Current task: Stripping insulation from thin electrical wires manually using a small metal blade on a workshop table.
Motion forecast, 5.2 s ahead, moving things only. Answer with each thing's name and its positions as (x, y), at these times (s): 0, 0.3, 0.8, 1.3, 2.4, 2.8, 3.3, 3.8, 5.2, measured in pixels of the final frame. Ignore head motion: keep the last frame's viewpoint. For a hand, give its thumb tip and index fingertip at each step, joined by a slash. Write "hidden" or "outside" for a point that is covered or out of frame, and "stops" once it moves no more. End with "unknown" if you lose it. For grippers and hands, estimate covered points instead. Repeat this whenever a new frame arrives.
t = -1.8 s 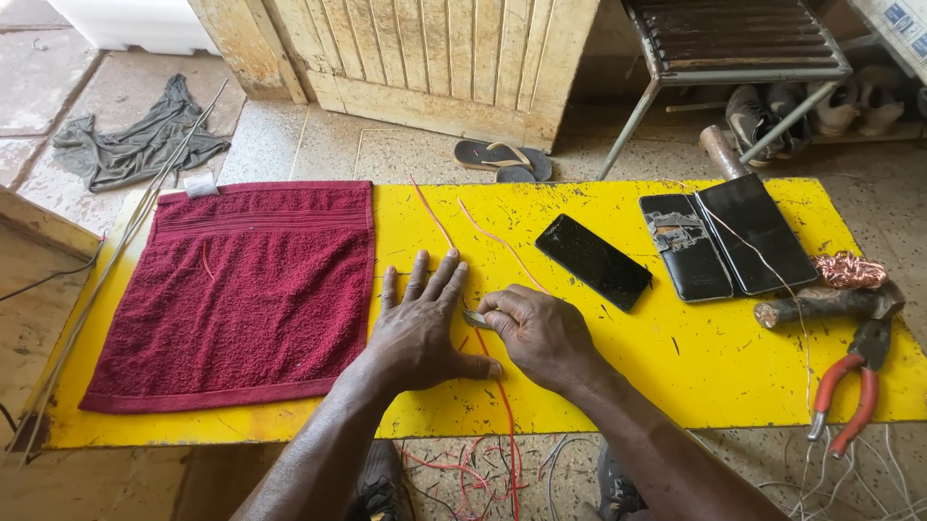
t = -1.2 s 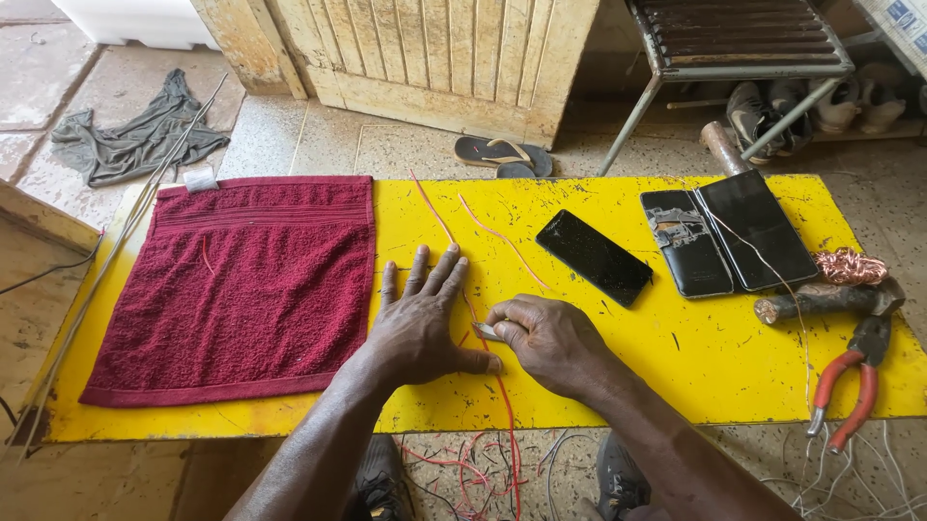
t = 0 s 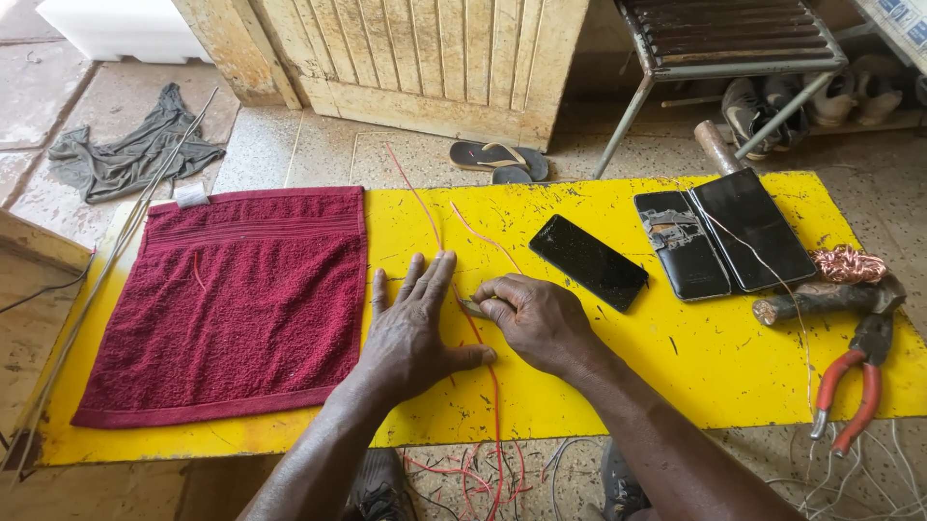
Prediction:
small metal blade: (472, 307) (466, 305) (472, 313) (474, 314) (459, 297) (463, 302) (469, 313) (476, 327) (463, 307)
left hand: (499, 356)/(451, 259) (498, 367)/(444, 256) (502, 368)/(445, 257) (498, 369)/(448, 260) (503, 376)/(438, 265) (500, 375)/(436, 265) (501, 375)/(437, 266) (501, 373)/(439, 265) (502, 391)/(448, 283)
right hand: (487, 293)/(477, 294) (480, 295)/(470, 293) (485, 301)/(475, 299) (490, 306)/(481, 305) (473, 286)/(467, 285) (475, 295)/(467, 293) (478, 302)/(470, 304) (485, 314)/(474, 320) (473, 300)/(469, 297)

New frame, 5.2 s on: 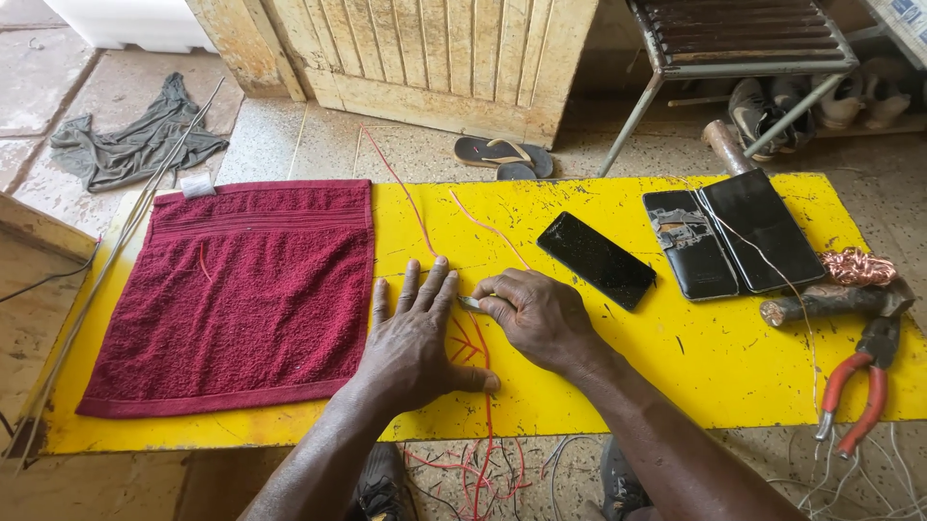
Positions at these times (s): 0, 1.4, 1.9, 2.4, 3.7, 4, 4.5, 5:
small metal blade: (469, 302) (487, 345) (486, 307) (487, 306) (492, 334) (488, 317) (483, 310) (493, 338)
long red insulated wire: (477, 324) (474, 320) (485, 319) (490, 320) (486, 318) (485, 310) (480, 303) (486, 312)
left hand: (508, 387)/(454, 279) (506, 381)/(455, 275) (506, 341)/(467, 271) (520, 378)/(464, 270) (522, 377)/(470, 274) (517, 363)/(472, 282) (520, 372)/(470, 273) (518, 374)/(470, 272)
right hand: (480, 296)/(476, 293) (498, 330)/(489, 336) (497, 295)/(489, 299) (496, 299)/(491, 298) (505, 324)/(500, 324) (494, 304)/(491, 306) (493, 301)/(489, 301) (503, 327)/(496, 328)

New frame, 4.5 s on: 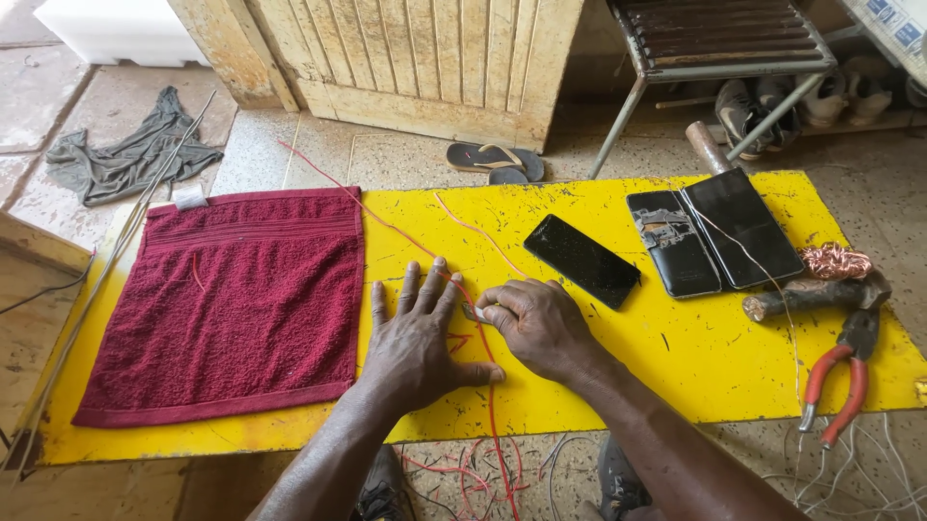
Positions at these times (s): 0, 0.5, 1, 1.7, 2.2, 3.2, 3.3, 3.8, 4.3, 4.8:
small metal blade: (472, 313) (483, 340) (476, 316) (487, 337) (487, 340) (490, 344) (490, 347) (497, 356) (493, 317) (497, 323)
left hand: (510, 372)/(459, 276) (507, 375)/(460, 275) (508, 372)/(460, 275) (509, 373)/(460, 274) (509, 386)/(459, 277) (511, 389)/(461, 274) (511, 390)/(461, 275) (511, 384)/(460, 274) (504, 369)/(481, 282) (507, 368)/(486, 283)
right hand: (481, 303)/(478, 304) (492, 329)/(486, 330) (485, 307)/(482, 308) (495, 324)/(487, 324) (500, 333)/(494, 336) (499, 335)/(490, 334) (499, 338)/(488, 336) (509, 347)/(499, 350) (503, 305)/(494, 307) (504, 311)/(497, 311)

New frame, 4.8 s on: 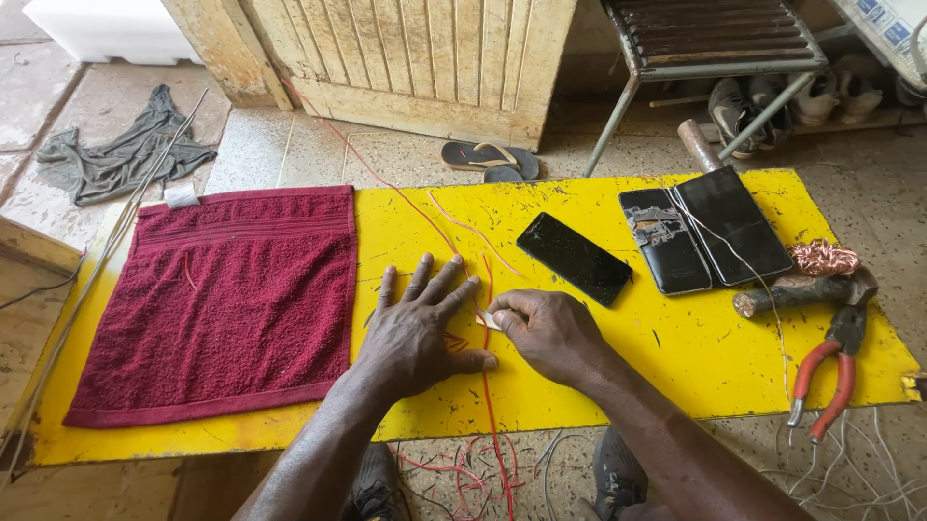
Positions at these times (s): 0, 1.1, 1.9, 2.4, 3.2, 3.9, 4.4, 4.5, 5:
small metal blade: (490, 320) (486, 311) (483, 336) (486, 312) (487, 314) (487, 337) (479, 309) stops
left hand: (500, 365)/(479, 281) (511, 377)/(474, 273) (510, 372)/(474, 273) (510, 372)/(472, 271) (510, 372)/(472, 272) (509, 370)/(473, 272) (502, 343)/(477, 284) (496, 338)/(478, 277) (511, 359)/(478, 271)
right hand: (496, 308)/(490, 308) (497, 300)/(493, 300) (495, 327)/(492, 327) (502, 305)/(496, 302) (499, 310)/(496, 306) (498, 330)/(493, 329) (495, 306)/(494, 305) (496, 298)/(493, 299) (495, 297)/(489, 296)

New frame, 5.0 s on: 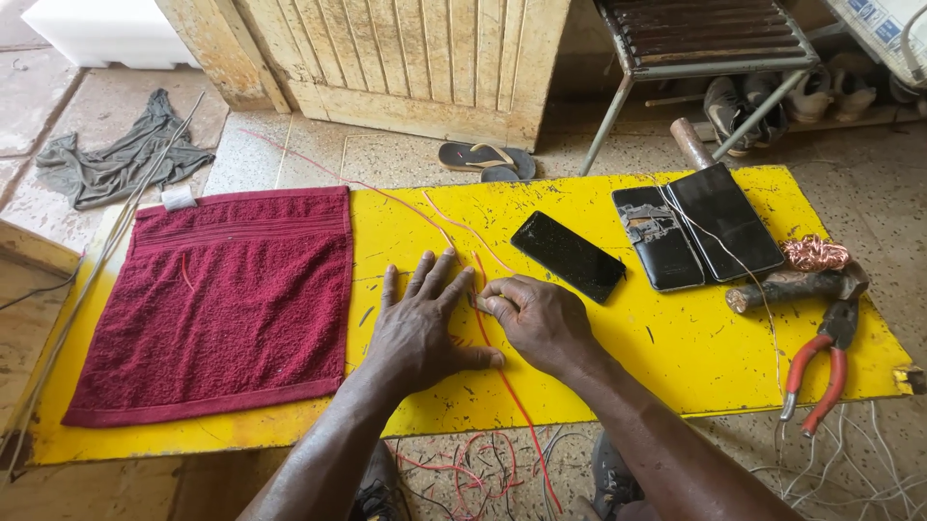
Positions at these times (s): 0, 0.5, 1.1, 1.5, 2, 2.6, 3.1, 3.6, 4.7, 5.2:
small metal blade: (477, 301) (479, 312) (485, 345) (490, 310) (487, 309) (489, 308) (484, 308) (480, 305) (478, 310) (485, 330)
right hand: (491, 295)/(485, 295) (494, 301)/(486, 302) (498, 328)/(490, 340) (502, 299)/(495, 303) (502, 297)/(497, 302) (502, 295)/(495, 300) (491, 297)/(485, 297) (487, 294)/(480, 296) (491, 301)/(479, 300) (495, 322)/(484, 322)

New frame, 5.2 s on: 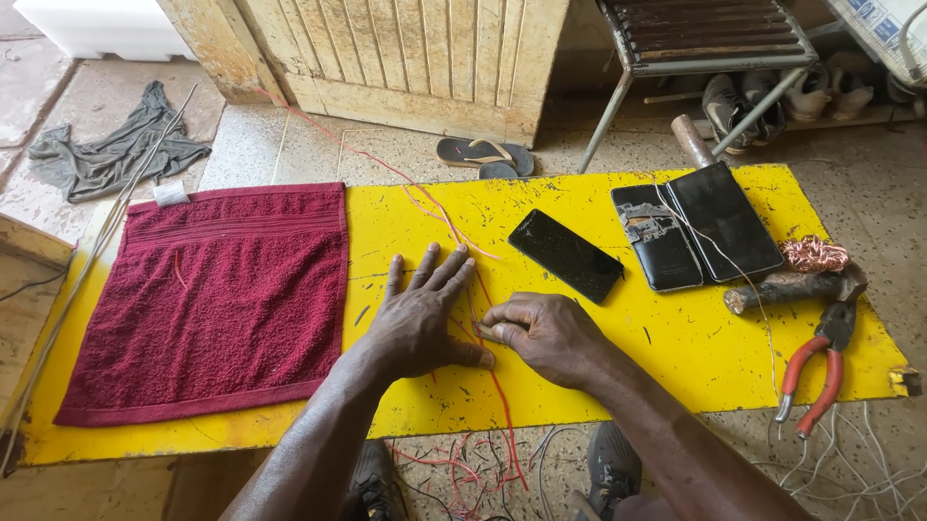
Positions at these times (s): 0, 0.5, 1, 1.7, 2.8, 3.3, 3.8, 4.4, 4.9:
small metal blade: (482, 330) (485, 326) (474, 307) (474, 303) (471, 300) (474, 303) (476, 297) (475, 313) (482, 331)
left hand: (500, 363)/(474, 264) (500, 355)/(475, 271) (502, 356)/(471, 260) (504, 347)/(470, 248) (494, 359)/(457, 249) (502, 359)/(466, 252) stops
right hand: (492, 322)/(481, 322) (497, 314)/(482, 317) (485, 306)/(477, 299) (485, 295)/(479, 293) (486, 290)/(477, 288) (489, 288)/(480, 289) (485, 289)/(480, 287) (489, 300)/(477, 299) (493, 319)/(482, 321)

